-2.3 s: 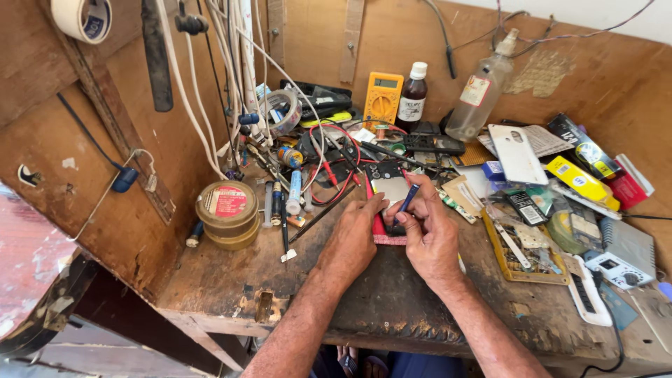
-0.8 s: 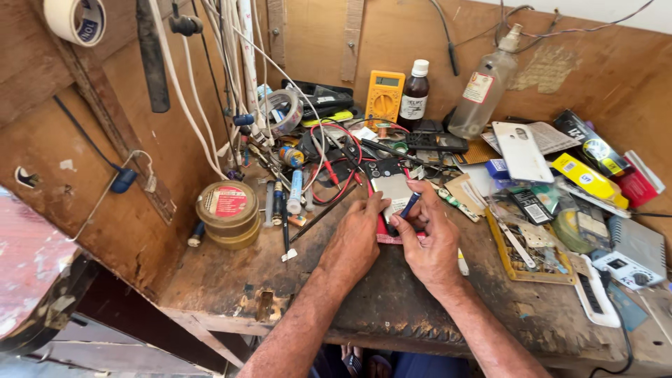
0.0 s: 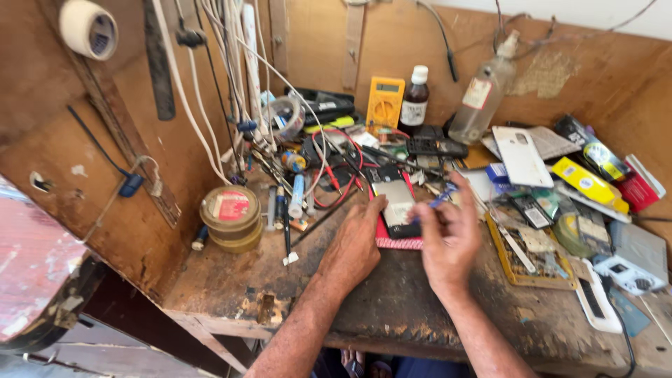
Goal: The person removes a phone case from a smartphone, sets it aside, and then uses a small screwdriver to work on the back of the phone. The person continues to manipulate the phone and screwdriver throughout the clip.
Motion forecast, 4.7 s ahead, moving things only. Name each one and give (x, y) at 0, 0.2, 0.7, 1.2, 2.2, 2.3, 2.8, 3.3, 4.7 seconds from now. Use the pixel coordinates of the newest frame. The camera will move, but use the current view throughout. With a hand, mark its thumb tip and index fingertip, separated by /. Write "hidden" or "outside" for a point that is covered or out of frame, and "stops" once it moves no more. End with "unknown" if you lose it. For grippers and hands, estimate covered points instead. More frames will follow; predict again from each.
black smartphone with exposed battery: (394, 201) (394, 202) (406, 204) (404, 201) (388, 183) (388, 183) (381, 181) (380, 180) (382, 175)
small blue screwdriver: (437, 202) (455, 205) (464, 212) (462, 215) (458, 208) (449, 208) (418, 195) (403, 197) hidden
left hand: (365, 234)/(380, 196) (364, 218)/(369, 191) (413, 200)/(365, 188) (406, 196)/(379, 186) (384, 182)/(392, 170) (375, 173)/(398, 170) (357, 173)/(389, 170) (356, 172)/(390, 170) (364, 173)/(383, 168)
right hand: (422, 207)/(452, 175) (449, 203)/(482, 179) (464, 203)/(483, 189) (469, 203)/(487, 190) (463, 202)/(480, 195) (453, 201)/(482, 185) (418, 188)/(435, 165) (403, 195)/(417, 170) (393, 220)/(399, 214)

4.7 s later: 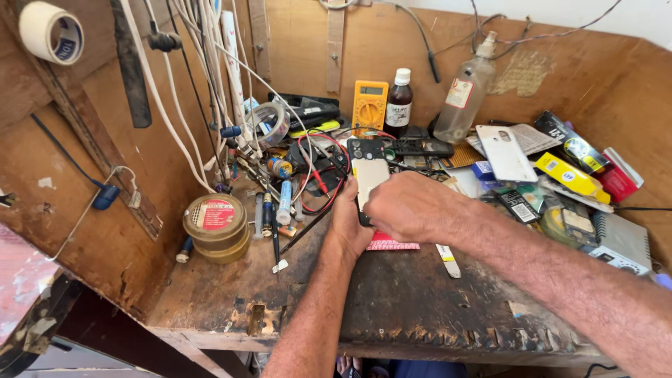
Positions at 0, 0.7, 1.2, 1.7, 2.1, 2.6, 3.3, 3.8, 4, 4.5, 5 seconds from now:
small blue screwdriver: hidden hidden hidden hidden hidden (399, 209) (383, 196) stops
left hand: (352, 175)/(371, 169) (349, 168)/(378, 167) (351, 170)/(380, 167) (350, 174)/(381, 172) (355, 172)/(388, 174) (348, 173)/(378, 165) (344, 176)/(371, 168) stops
right hand: (382, 221)/(388, 215) (386, 222)/(399, 220) (395, 225)/(399, 220) (388, 224)/(387, 219) (395, 233)/(398, 229) (385, 220)/(376, 201) (372, 206)/(387, 167) (376, 206)/(390, 169) (378, 193)/(388, 171) stops

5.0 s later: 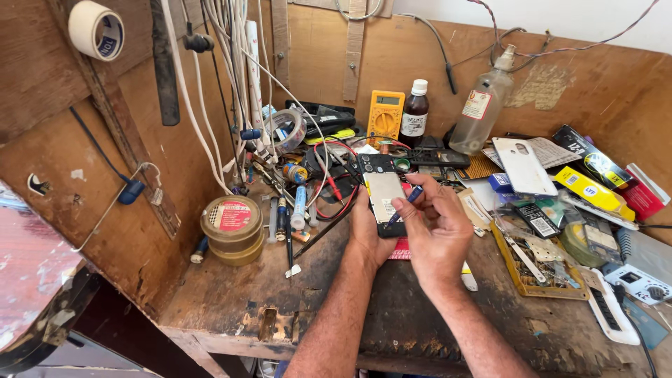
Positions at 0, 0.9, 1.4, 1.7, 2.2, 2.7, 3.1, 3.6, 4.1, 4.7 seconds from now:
small blue screwdriver: (405, 204) (402, 205) (401, 201) (401, 202) (405, 201) (430, 197) (426, 221) (415, 229) (404, 228) (403, 229)
right hand: (395, 204)/(408, 176) (401, 200)/(407, 174) (402, 201)/(410, 167) (401, 202)/(408, 167) (398, 204)/(411, 170) (438, 195)/(448, 163) (404, 229)/(408, 223) (401, 233)/(405, 218) (401, 237)/(411, 226) (404, 237)/(411, 230)

